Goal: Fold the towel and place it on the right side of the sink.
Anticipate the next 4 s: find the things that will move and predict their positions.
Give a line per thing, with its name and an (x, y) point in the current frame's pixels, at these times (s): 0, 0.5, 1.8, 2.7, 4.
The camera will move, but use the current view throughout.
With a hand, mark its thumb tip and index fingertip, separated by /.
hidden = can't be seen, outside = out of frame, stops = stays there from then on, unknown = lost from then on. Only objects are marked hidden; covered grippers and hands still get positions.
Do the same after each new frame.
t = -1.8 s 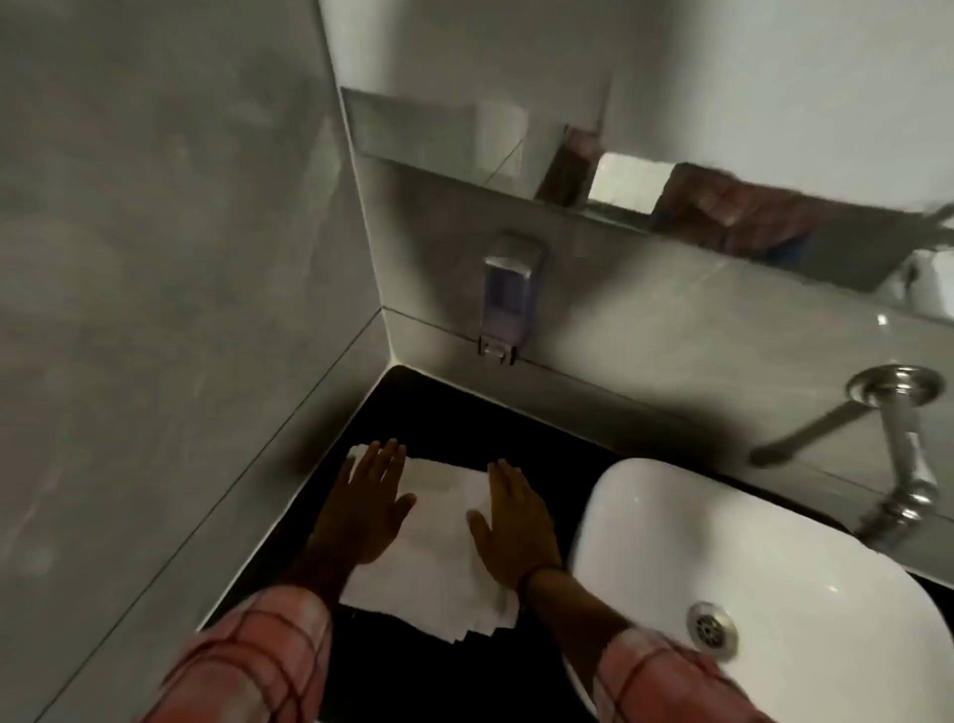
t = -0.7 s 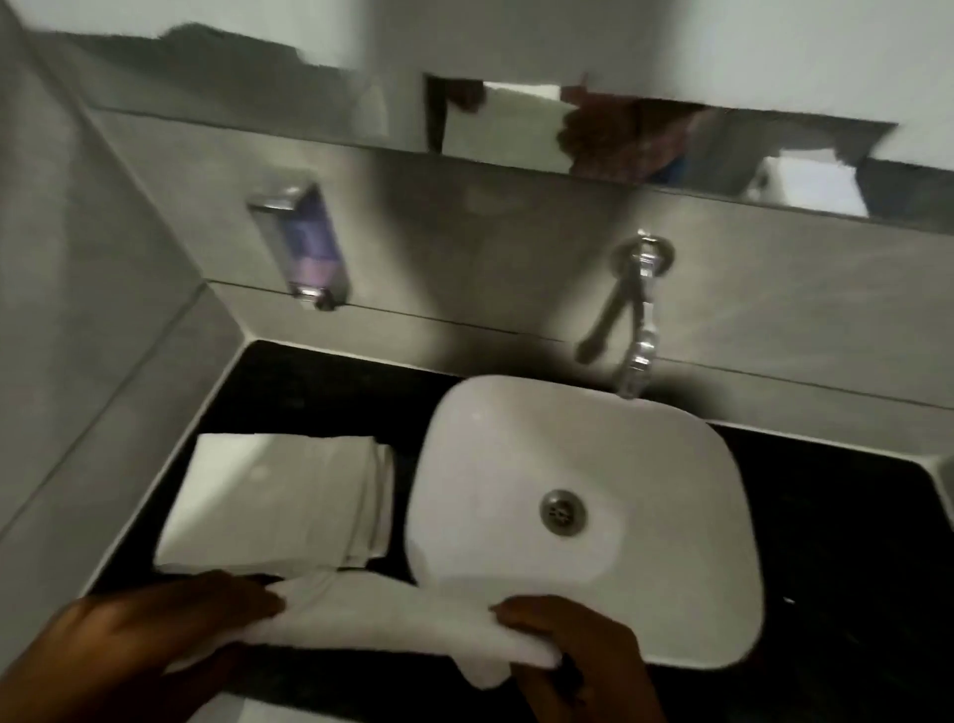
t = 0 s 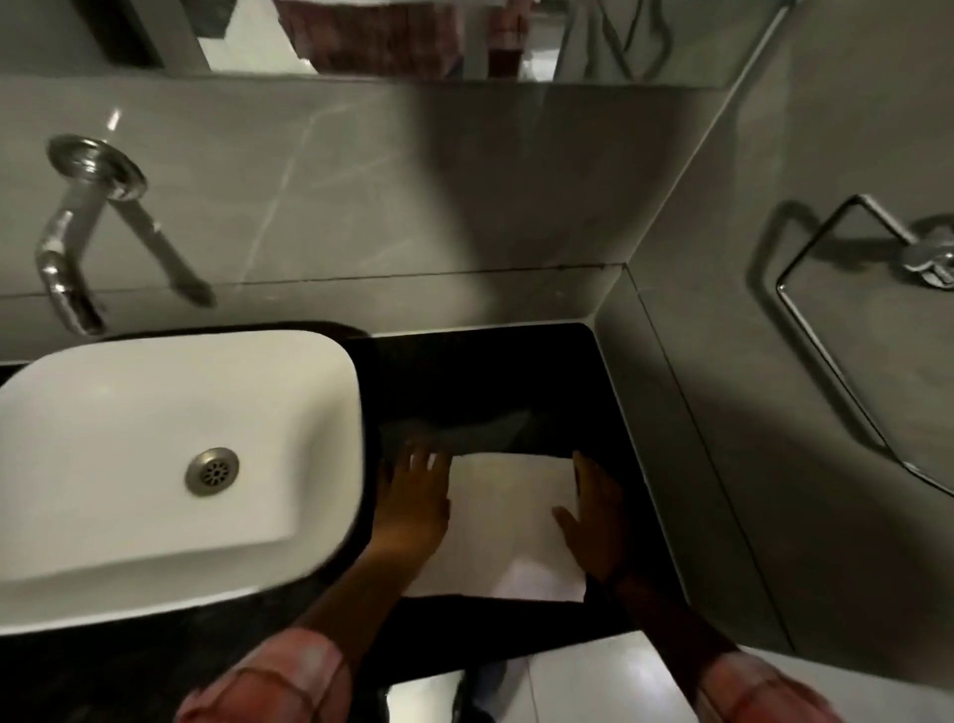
white hand towel: (501, 526) (487, 516) (503, 548) (510, 529) (592, 374)
left hand: (444, 493)/(444, 445) (454, 531)/(425, 475) (461, 595)/(461, 590) (463, 592)/(463, 538) (590, 351)/(565, 345)
right hand: (556, 507)/(579, 461) (530, 512)/(546, 463) (567, 598)/(571, 589) (555, 598)/(555, 546) (618, 407)/(587, 427)

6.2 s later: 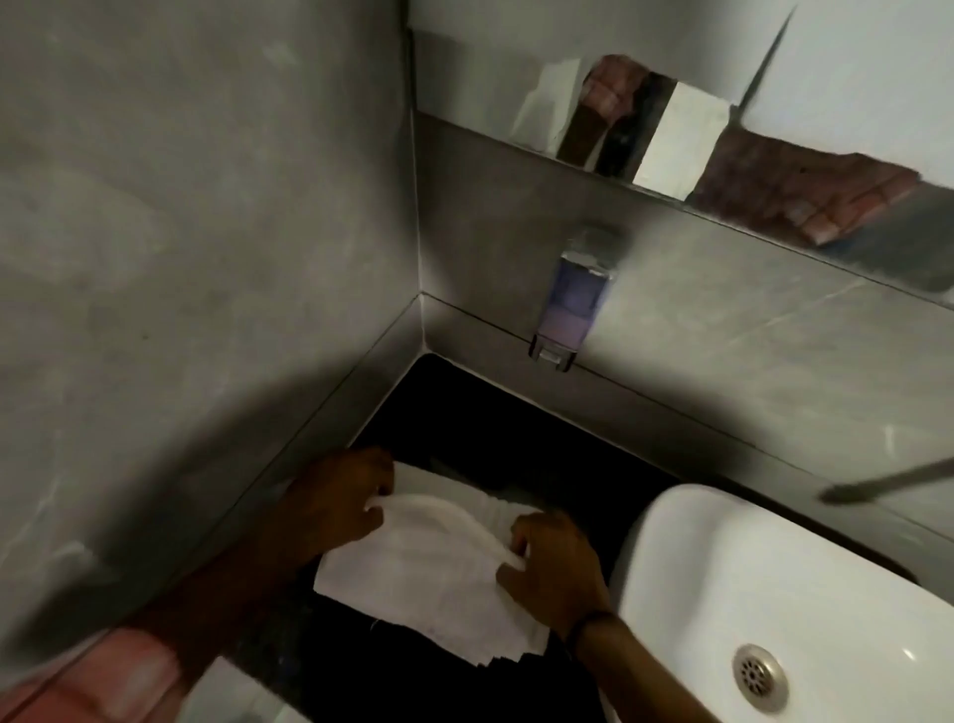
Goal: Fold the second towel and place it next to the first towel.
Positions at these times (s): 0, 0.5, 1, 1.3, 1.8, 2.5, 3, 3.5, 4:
white hand towel: (425, 575) outside outside outside outside outside outside outside outside

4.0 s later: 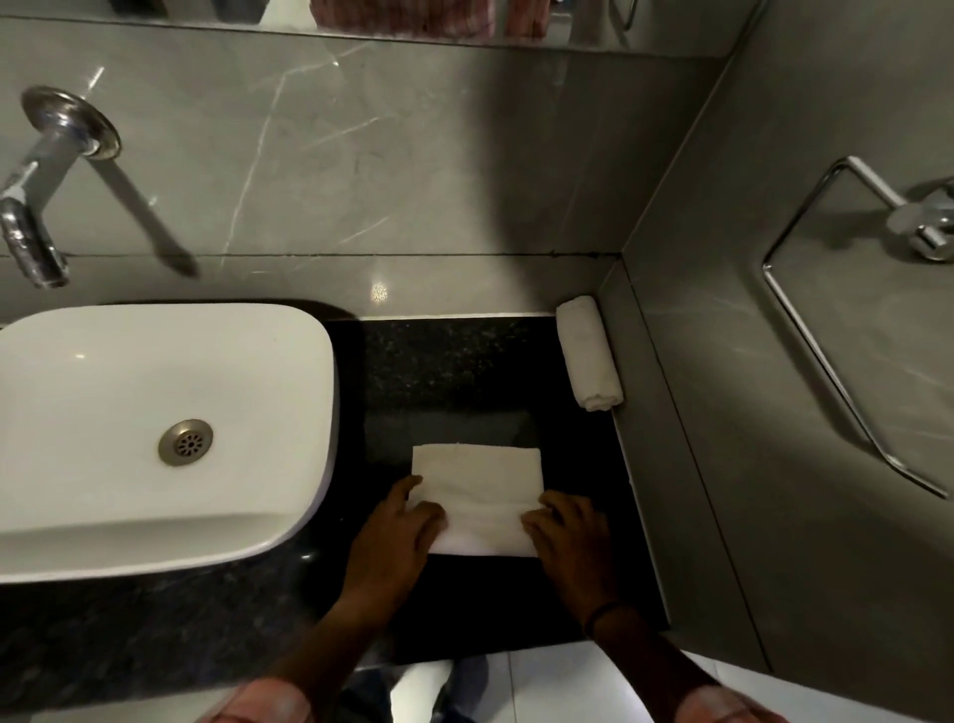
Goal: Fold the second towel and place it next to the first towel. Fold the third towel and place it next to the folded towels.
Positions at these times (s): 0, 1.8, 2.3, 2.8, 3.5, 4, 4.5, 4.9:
white hand towel: (477, 501) (552, 358) stops
white hand towel: outside outside outside outside outside (96, 555) (314, 556) (472, 557)
left hand: (442, 525)/(440, 523) (547, 347)/(530, 311) unknown
right hand: (530, 533)/(531, 528) (572, 379)/(536, 398) (430, 514)/(437, 521) outside outside unknown

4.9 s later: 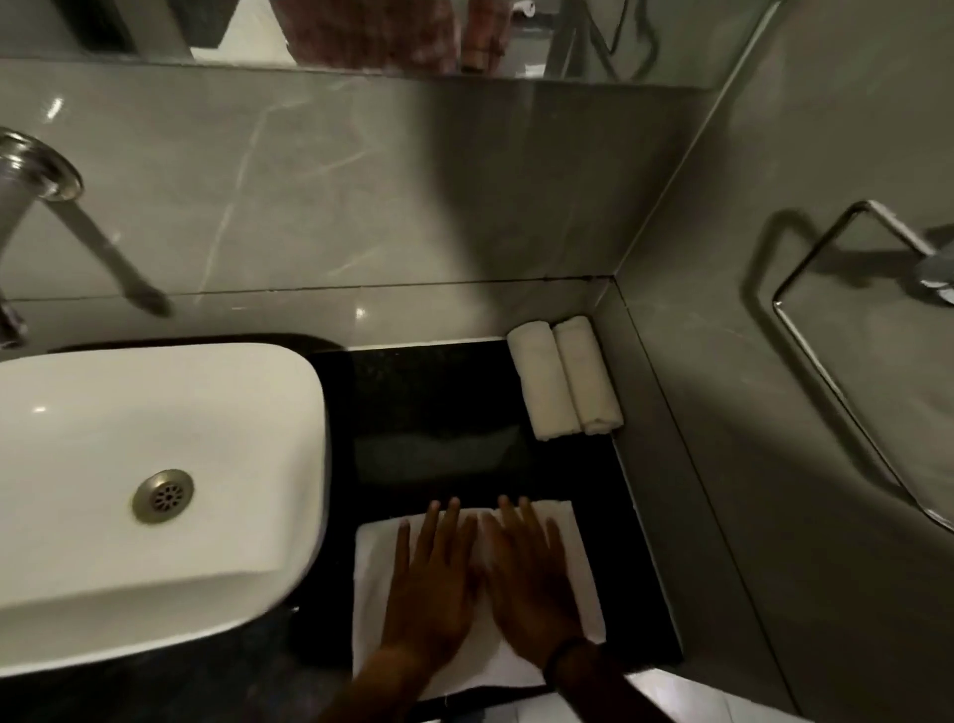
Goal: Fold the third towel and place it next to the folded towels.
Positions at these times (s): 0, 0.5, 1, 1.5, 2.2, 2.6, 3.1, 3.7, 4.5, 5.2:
white hand towel: (477, 596) (472, 588) (462, 565) (469, 580) (464, 561) (463, 543) (463, 540) (482, 507) (494, 398) (501, 397)
left hand: (479, 569)/(471, 515) (425, 627)/(404, 551) (456, 685)/(461, 677) outside/(449, 697) (425, 700)/(418, 646) (411, 592)/(410, 563) (415, 634)/(418, 580) (446, 473)/(434, 477) (490, 378)/(463, 353) (501, 369)/(476, 338)
right hand: (483, 570)/(485, 518) (536, 579)/(550, 530) outside/(530, 670) (557, 699)/(543, 686) (522, 688)/(525, 633) (519, 592)/(529, 568) (504, 620)/(515, 575) (523, 530)/(529, 530) (507, 427)/(488, 447) (514, 424)/(495, 436)

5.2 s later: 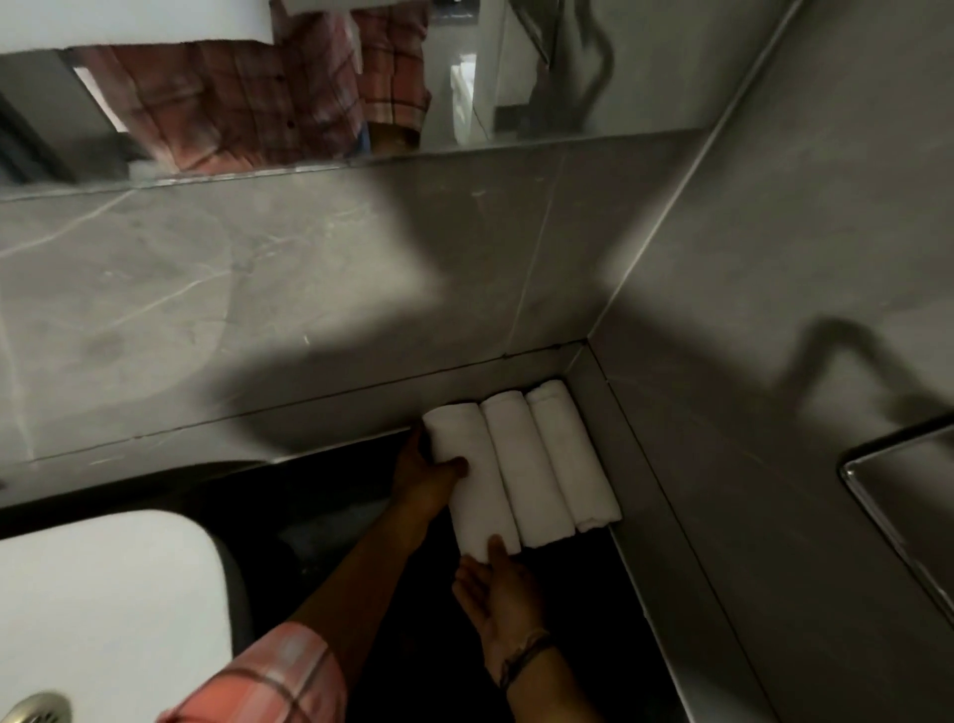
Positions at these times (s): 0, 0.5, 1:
left hand: (465, 466)/(432, 423) (450, 452)/(425, 454) (438, 416)/(439, 441)
right hand: (489, 537)/(468, 555) (552, 521)/(580, 528) (595, 491)/(553, 489)

